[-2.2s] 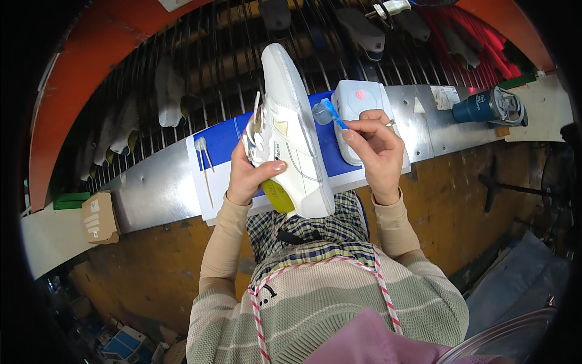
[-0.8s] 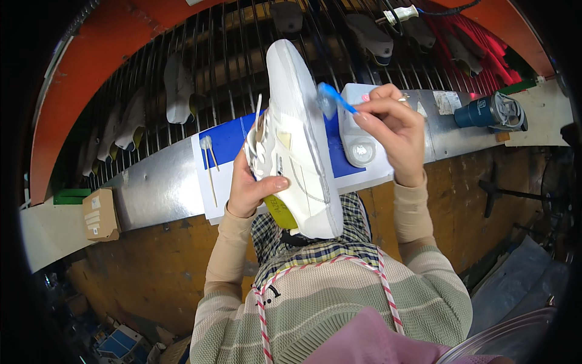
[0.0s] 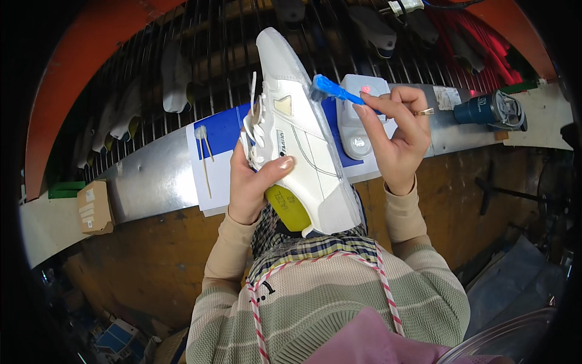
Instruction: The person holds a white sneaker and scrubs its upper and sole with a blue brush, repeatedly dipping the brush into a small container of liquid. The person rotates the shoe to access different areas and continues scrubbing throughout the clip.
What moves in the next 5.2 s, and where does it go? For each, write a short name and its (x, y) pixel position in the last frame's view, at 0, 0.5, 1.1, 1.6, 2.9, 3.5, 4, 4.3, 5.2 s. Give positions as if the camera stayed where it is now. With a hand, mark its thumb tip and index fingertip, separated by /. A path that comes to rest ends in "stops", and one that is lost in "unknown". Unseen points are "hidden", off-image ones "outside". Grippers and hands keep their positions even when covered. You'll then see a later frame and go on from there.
blue brush: (346, 95) (351, 127) (340, 82) (359, 147) (351, 159) (340, 148) (328, 133) (338, 154) (267, 169)
white sneaker on a yellow-green last: (298, 138) (293, 140) (300, 144) (285, 138) (274, 140) (277, 147) (276, 154) (275, 158) (260, 186)
left hand: (288, 160)/(268, 115) (279, 157)/(268, 119) (287, 169)/(267, 122) (260, 149)/(254, 116) (241, 136)/(245, 111) (244, 139)/(245, 113) (238, 142)/(249, 121) (226, 138)/(252, 122) (255, 173)/(300, 172)
right hand: (355, 112)/(364, 96) (360, 137)/(367, 118) (359, 97)/(367, 80) (370, 159)/(372, 143) (363, 170)/(366, 157) (361, 159)/(365, 144) (350, 143)/(354, 125) (361, 158)/(362, 136) (286, 152)/(269, 131)

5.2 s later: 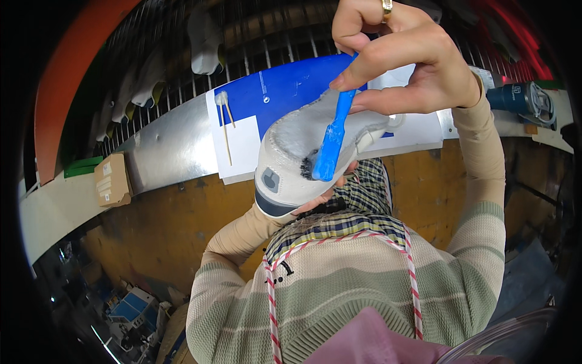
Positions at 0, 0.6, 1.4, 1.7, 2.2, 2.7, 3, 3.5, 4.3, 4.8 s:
blue brush: (339, 123) (313, 153) (329, 74) (381, 77) (383, 49) (385, 52) (387, 53) (383, 53) (333, 111) (397, 109)
white sneaker on a yellow-green last: (314, 146) (331, 174) (303, 116) (289, 89) (267, 9) (269, 14) (284, 12) stops
white sneaker on a yellow-green last: (206, 42) (206, 42) (206, 42) (206, 42) (206, 42) (206, 42) (206, 42) (212, 38) (207, 185) (249, 141)
left hand: (302, 133)/(348, 136) (318, 162)/(360, 175) (279, 94)/(312, 86) (277, 91)/(309, 79) (252, 20)/(273, 10) (263, 38)/(272, 26) (252, 52)/(272, 49) (219, 43)/(217, 43) (201, 168)/(211, 110) (212, 172)/(229, 103)
right hand: (359, 107)/(346, 83) (342, 129)/(317, 110) (356, 84)/(361, 70) (378, 89)/(380, 69) (392, 58)/(391, 55) (393, 60)/(392, 56) (394, 60)/(392, 56) (393, 61)/(392, 56) (313, 124)/(296, 143) (390, 127)/(395, 113)

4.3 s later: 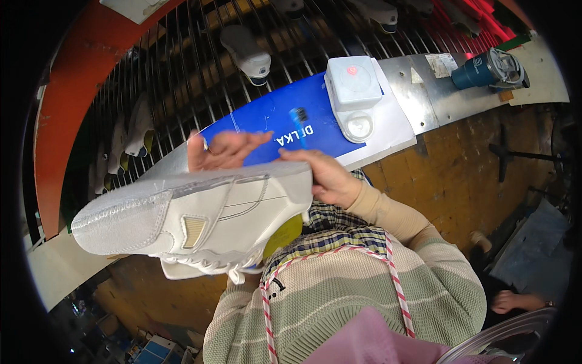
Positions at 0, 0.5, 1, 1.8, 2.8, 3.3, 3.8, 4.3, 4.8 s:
blue brush: (301, 132) (362, 116) (370, 127) (369, 127) (312, 11) (315, 67) (305, 49) (302, 93) (304, 48)
white sneaker on a yellow-green last: (200, 218) (233, 175) (155, 165) (247, 153) (262, 124) (260, 124) (266, 129) (238, 108) (250, 117)
left hand: (191, 202)/(191, 150) (204, 207)/(209, 143) (155, 223)/(156, 158) (252, 146)/(224, 116) (264, 147)/(261, 151) (262, 148)/(254, 154) (261, 144)/(237, 139) (243, 119)/(228, 108) (253, 130)/(247, 123)
right hand: (286, 148)/(274, 168) (359, 134)/(360, 119) (378, 133)/(381, 130) (374, 126)/(368, 131) (338, 28)/(345, 13) (339, 70)/(340, 47) (323, 74)/(322, 55) (313, 117)/(314, 101) (324, 63)/(329, 42)

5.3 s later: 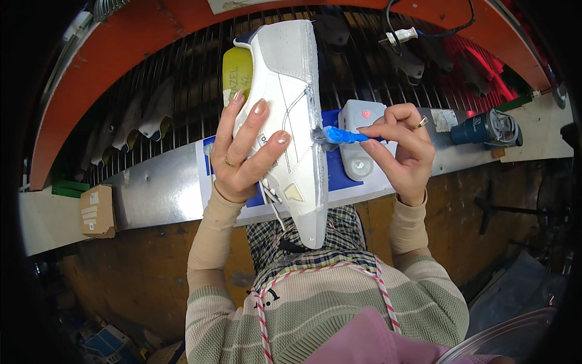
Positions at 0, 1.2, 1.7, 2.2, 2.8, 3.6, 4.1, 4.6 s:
blue brush: (349, 136) (356, 129) (356, 130) (353, 136) (350, 171) (338, 163) (331, 133) (332, 115)
white sneaker on a yellow-green last: (289, 129) (290, 131) (291, 132) (288, 134) (283, 132) (273, 116) (276, 124) (281, 134)
left hand: (289, 140)/(289, 134) (282, 138)/(292, 123) (284, 139)/(292, 123) (283, 138)/(289, 120) (278, 133)/(280, 112) (256, 116)/(248, 79) (255, 122)/(252, 86) (258, 129)/(258, 93)
right hand: (360, 144)/(363, 129) (373, 143)/(381, 129) (373, 144)/(382, 129) (366, 147)/(373, 132) (361, 174)/(363, 158) (349, 178)/(353, 163) (347, 149)/(353, 136) (348, 130)/(351, 117)

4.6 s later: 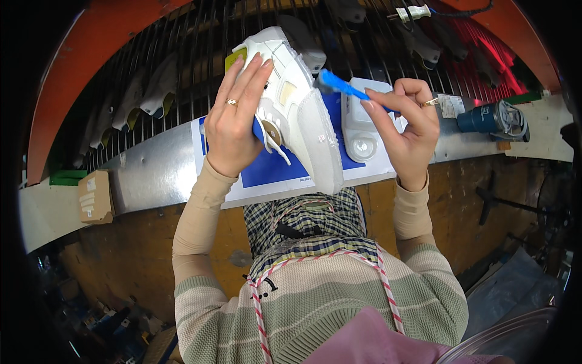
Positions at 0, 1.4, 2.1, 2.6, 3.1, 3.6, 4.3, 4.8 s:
blue brush: (349, 90) (355, 131) (349, 142) (378, 143) (374, 155) (354, 110) (363, 66) (368, 109)
white sneaker on a yellow-green last: (293, 107) (287, 112) (292, 147) (280, 134) (264, 122) (305, 135) (306, 142) (305, 142)
left hand: (267, 102)/(270, 63) (259, 114)/(262, 70) (276, 184)/(281, 138) (274, 175)/(258, 123) (273, 146)/(229, 104) (293, 159)/(277, 112) (303, 201)/(276, 117) (298, 200)/(275, 108)
right hand: (365, 107)/(369, 93) (363, 139)/(367, 119) (363, 140)/(367, 118) (385, 148)/(390, 144) (382, 162)/(385, 161) (358, 133)/(361, 123) (379, 86)/(390, 72) (383, 112)/(393, 95)

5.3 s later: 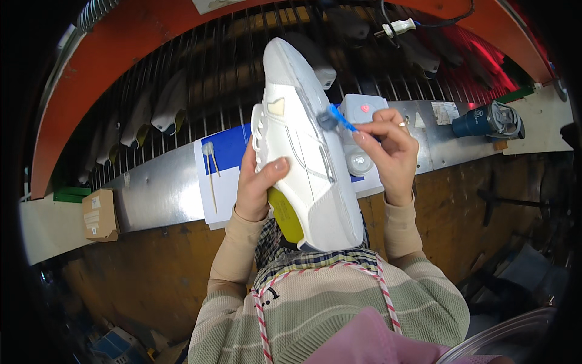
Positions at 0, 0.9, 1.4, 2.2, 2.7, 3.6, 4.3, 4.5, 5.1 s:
blue brush: (343, 120) (344, 98) (355, 148) (381, 103) (339, 145) (331, 139) (335, 187) (324, 170) (343, 188)
white sneaker on a yellow-green last: (302, 150) (304, 157) (300, 155) (303, 156) (291, 158) (281, 155) (271, 164) (269, 168) (253, 156)
left hand: (284, 162)/(275, 125) (295, 178)/(273, 130) (283, 174)/(268, 131) (289, 180)/(270, 131) (258, 167)/(260, 128) (259, 172)/(245, 128) (233, 166)/(247, 133) (222, 163)/(250, 134) (224, 150)/(228, 125)
right hand: (353, 137)/(356, 124) (356, 114)/(366, 99) (366, 152)/(371, 136) (326, 159)/(352, 91) (354, 159)/(351, 144) (349, 149)/(354, 134) (344, 187)/(343, 170) (338, 177)/(336, 160) (352, 197)/(354, 182)

